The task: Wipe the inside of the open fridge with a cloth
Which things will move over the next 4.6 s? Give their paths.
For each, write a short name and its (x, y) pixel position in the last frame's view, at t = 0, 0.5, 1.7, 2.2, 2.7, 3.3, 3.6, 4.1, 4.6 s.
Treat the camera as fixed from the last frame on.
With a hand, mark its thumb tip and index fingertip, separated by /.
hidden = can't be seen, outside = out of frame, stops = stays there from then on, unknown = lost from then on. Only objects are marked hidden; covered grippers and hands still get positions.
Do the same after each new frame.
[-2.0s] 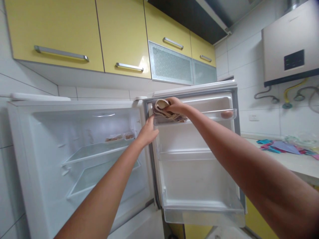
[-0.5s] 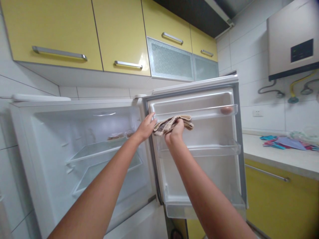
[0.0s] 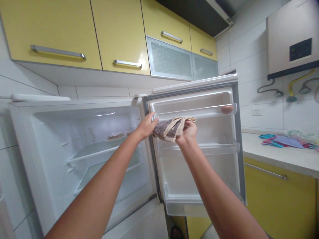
brown and beige cloth: (172, 128) (230, 124) (161, 141) (123, 172) (107, 189) (135, 196) (132, 196) (95, 217) (119, 200)
left hand: (159, 118)/(156, 112) (158, 119)/(155, 112) (167, 132)/(167, 132) unknown
right hand: (184, 121)/(183, 120) (248, 117)/(243, 115) (173, 133)/(158, 135) (140, 166)/(135, 155) (140, 201)/(137, 194) (143, 194)/(139, 191) (141, 196)/(138, 193) (143, 196)/(139, 193) (142, 191)/(140, 191)

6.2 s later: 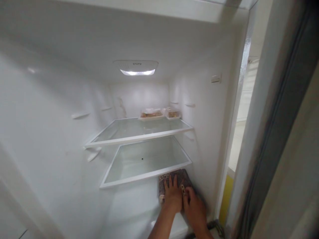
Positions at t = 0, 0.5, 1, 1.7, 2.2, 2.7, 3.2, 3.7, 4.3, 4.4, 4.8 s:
brown and beige cloth: (174, 185) (166, 166) (132, 175) (162, 166) (174, 181) (167, 203) (125, 218) (129, 193) (135, 199) (138, 204) (163, 205)
left hand: (184, 193)/(183, 182) (175, 171)/(172, 164) (139, 180)/(138, 172) (172, 173)/(171, 166) (184, 188)/(180, 176) (180, 223)/(178, 201) (129, 236)/(136, 208) (134, 203)/(136, 187) (141, 213)/(144, 199) (144, 221)/(148, 205) (175, 227)/(174, 202)
right hand: (187, 194)/(184, 192) (185, 199)/(182, 201) (184, 198)/(182, 201) (185, 199)/(181, 201) (188, 195)/(184, 193) (189, 193)/(185, 195) (185, 196)/(183, 201) (184, 197)/(183, 201) (184, 196)/(182, 201) (184, 196)/(182, 201) (187, 194)/(183, 196)

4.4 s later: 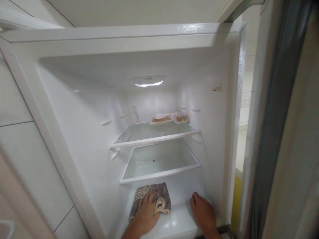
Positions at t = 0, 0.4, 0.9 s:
brown and beige cloth: (151, 200) (174, 203) (182, 180)
left hand: (157, 215)/(159, 201) (186, 224)/(184, 201) (192, 188)/(188, 175)

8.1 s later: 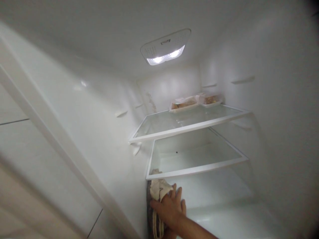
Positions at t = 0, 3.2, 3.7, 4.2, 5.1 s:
brown and beige cloth: hidden (158, 181) (160, 182) (195, 187) (194, 194)

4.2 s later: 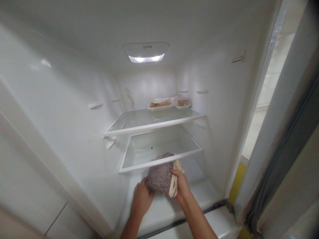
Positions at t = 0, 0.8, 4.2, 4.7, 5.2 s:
brown and beige cloth: (163, 177) (163, 183) (185, 122) (195, 126) hidden
left hand: (150, 190)/(153, 182) (140, 183)/(142, 178) (190, 124)/(192, 121) (200, 138)/(198, 122) unknown
right hand: (171, 171)/(166, 166) (162, 198)/(156, 186) (197, 171)/(196, 160) (194, 161)/(194, 148) (195, 162)/(190, 149)

